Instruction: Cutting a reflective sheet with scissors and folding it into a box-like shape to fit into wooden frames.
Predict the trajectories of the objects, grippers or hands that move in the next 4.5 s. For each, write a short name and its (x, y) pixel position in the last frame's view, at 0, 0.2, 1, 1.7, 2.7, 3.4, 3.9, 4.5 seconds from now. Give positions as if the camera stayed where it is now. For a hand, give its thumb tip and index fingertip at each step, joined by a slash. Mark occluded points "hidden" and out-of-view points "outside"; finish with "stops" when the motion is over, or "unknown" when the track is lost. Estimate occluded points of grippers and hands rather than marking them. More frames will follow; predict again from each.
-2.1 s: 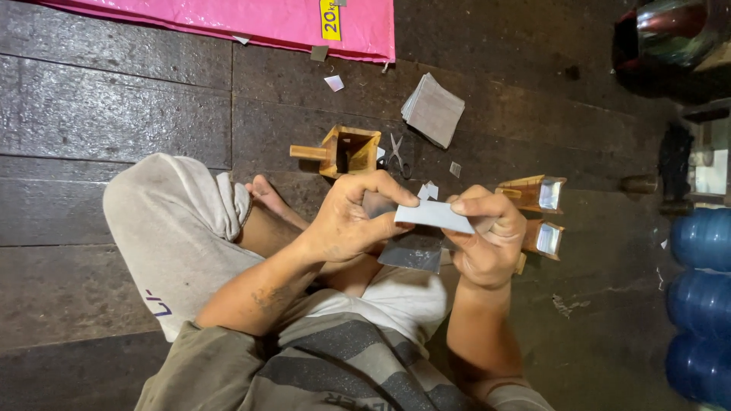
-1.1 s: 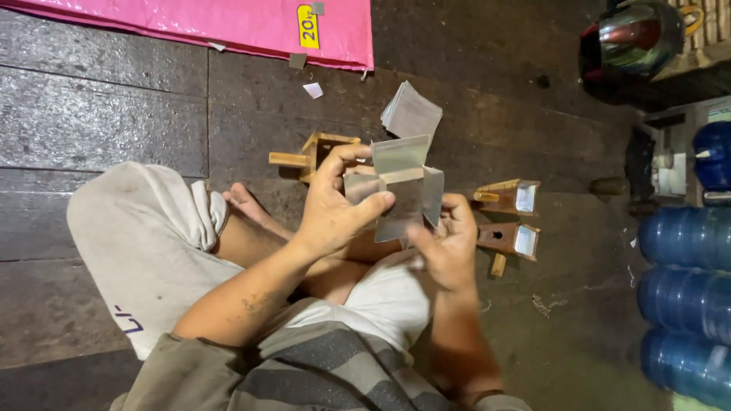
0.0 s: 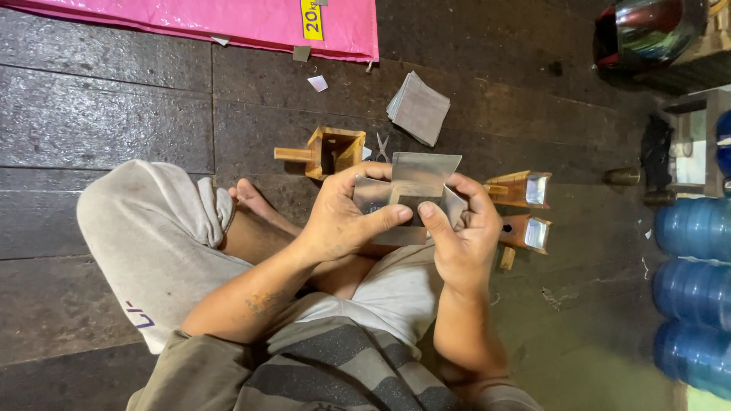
small wooden block: (417, 205) (417, 207) (417, 207) (416, 207) (411, 212) (424, 188) (421, 194) (421, 199)
left hand: (410, 211)/(407, 172) (412, 216)/(409, 175) (410, 211)/(408, 178) (410, 212)/(409, 178) (407, 205)/(400, 146) (410, 200)/(402, 150) (413, 203)/(410, 169) (413, 209)/(409, 175)
right hand: (424, 207)/(449, 184) (419, 205)/(447, 178) (420, 207)/(446, 181) (417, 203)/(444, 173) (423, 201)/(443, 195) (429, 188)/(459, 162) (427, 191)/(457, 166) (428, 197)/(459, 172)

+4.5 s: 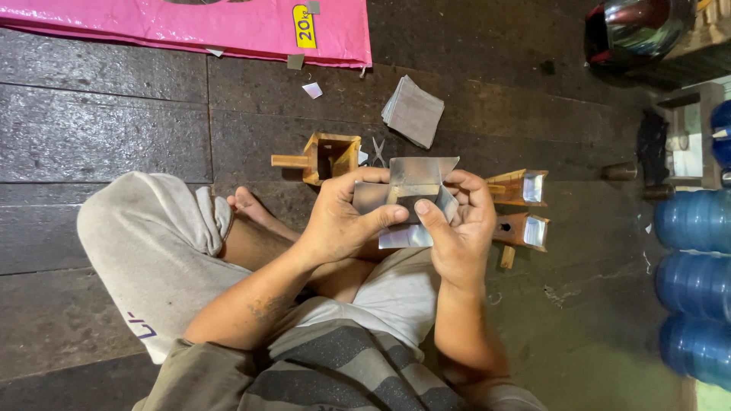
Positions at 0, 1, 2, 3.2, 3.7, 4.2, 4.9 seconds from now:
small wooden block: (413, 202) (410, 198) (406, 204) (394, 199) stops
left hand: (405, 212)/(400, 178) (401, 203)/(395, 171) (398, 207)/(396, 178) (385, 212)/(372, 124) (390, 203)/(388, 147) (396, 202)/(394, 155) (393, 204)/(393, 175)
right hand: (420, 199)/(450, 174) (414, 193)/(442, 166) (409, 198)/(430, 180) (399, 207)/(417, 170) (402, 198)/(421, 174) (406, 201)/(424, 178) (407, 202)/(426, 178)

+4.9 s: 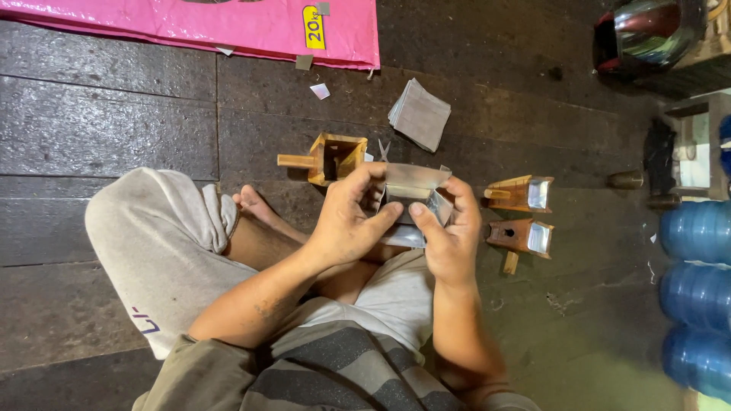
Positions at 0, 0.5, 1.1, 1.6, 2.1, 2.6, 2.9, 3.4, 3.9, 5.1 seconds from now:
folded silver reflective sheet: (412, 205) (413, 212) (424, 210) (402, 190) (408, 217) (402, 196) (396, 200) (409, 209) (405, 218) (383, 185)
left hand: (400, 207)/(401, 178) (395, 207)/(400, 197) (421, 230)/(417, 211) (417, 211)/(379, 190) (411, 248)/(431, 190) (408, 206)/(405, 160) (383, 182)/(400, 168) (395, 204)/(403, 196) (401, 211)/(390, 209) (379, 189)/(379, 187)
right hand: (414, 205)/(433, 182) (411, 211)/(429, 201) (438, 188)/(411, 160) (417, 201)/(407, 203) (405, 208)/(402, 196) (417, 207)/(414, 201) (451, 208)/(446, 180) (412, 202)/(411, 205) (397, 222)/(431, 192) (391, 195)/(392, 174)

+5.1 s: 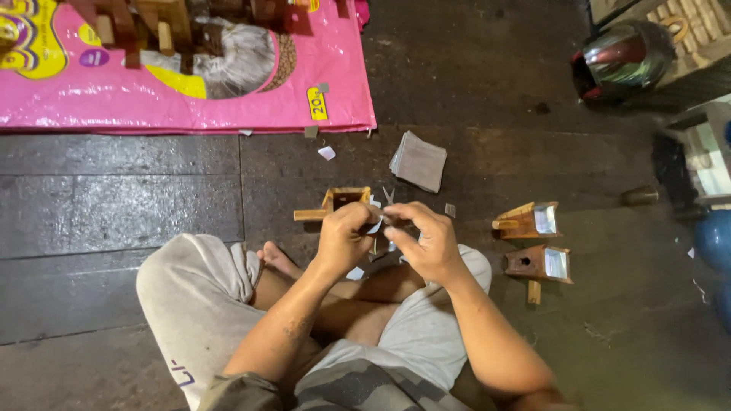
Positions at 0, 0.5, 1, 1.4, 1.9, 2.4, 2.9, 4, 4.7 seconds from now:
folded silver reflective sheet: (380, 221) (386, 225) (387, 230) (386, 230) (400, 243) (415, 227) (425, 230) (412, 247) (409, 254)
left hand: (380, 226)/(378, 224) (381, 232)/(377, 230) (383, 235)/(379, 237) (386, 237)/(373, 242) (397, 227)/(394, 230) (403, 217)/(406, 214) (413, 229)/(424, 220) (390, 246)/(395, 242) (391, 248)/(393, 248)
right hand: (387, 228)/(385, 210) (392, 239)/(394, 216) (393, 242)/(395, 219) (393, 239)/(394, 227) (424, 218)/(425, 209) (431, 221)/(424, 214) (434, 233)/(433, 228) (439, 236)/(426, 237) (434, 232)/(425, 240)

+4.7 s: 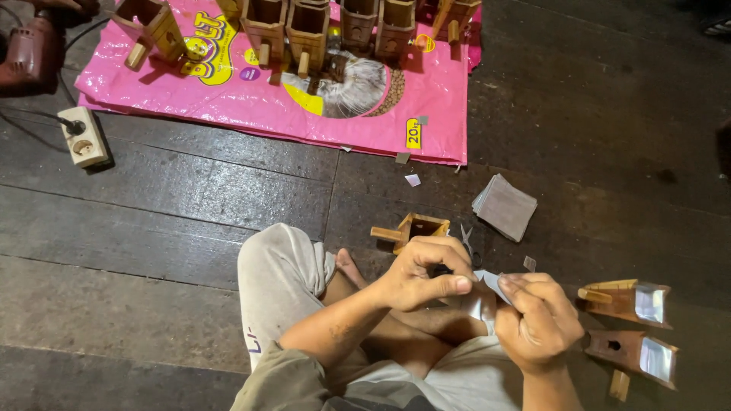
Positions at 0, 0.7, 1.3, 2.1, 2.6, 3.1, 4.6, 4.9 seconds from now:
folded silver reflective sheet: (485, 295) (466, 298) (481, 272) (471, 264) (475, 265) stops
left hand: (470, 283)/(471, 284) (451, 261)/(456, 238) (471, 258)/(477, 267) (454, 257)/(470, 239) (458, 251)/(472, 253) (464, 259)/(475, 261) (466, 267)/(473, 265) (460, 264)/(468, 261)
right hand: (516, 280)/(505, 285) (506, 284)/(498, 292) (481, 285)/(490, 271) (487, 272)/(490, 277) (474, 266)/(489, 256) (488, 268)/(489, 258) (486, 283)/(502, 247) (488, 275)/(500, 244)

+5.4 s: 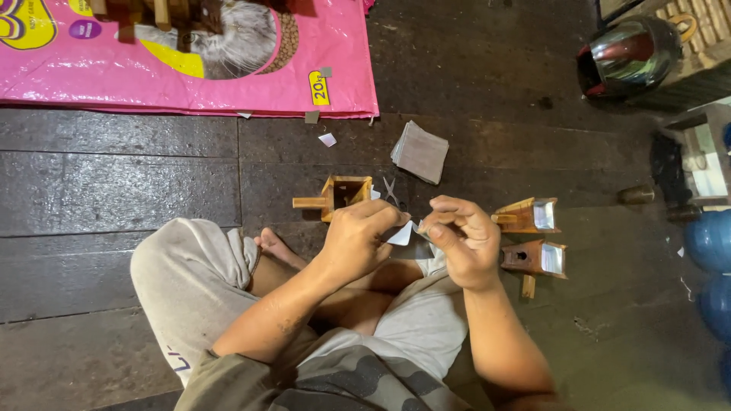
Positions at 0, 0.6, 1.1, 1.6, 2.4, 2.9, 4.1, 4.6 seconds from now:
folded silver reflective sheet: (408, 233) (409, 240) (418, 252) (418, 250) (415, 256) (413, 258) (408, 253) (412, 250)
left hand: (387, 234)/(397, 227) (401, 242)/(407, 225) (407, 259)/(416, 251) (398, 250)/(415, 247) (401, 267)/(403, 253) (401, 273)/(404, 254) (371, 244)/(380, 210) (402, 252)/(405, 246)
right hand: (431, 226)/(434, 204) (420, 230)/(419, 232) (434, 251)/(422, 254) (431, 255)/(418, 255) (436, 256)/(418, 258) (436, 257)/(420, 261) (432, 245)/(428, 249) (411, 264)/(419, 250)

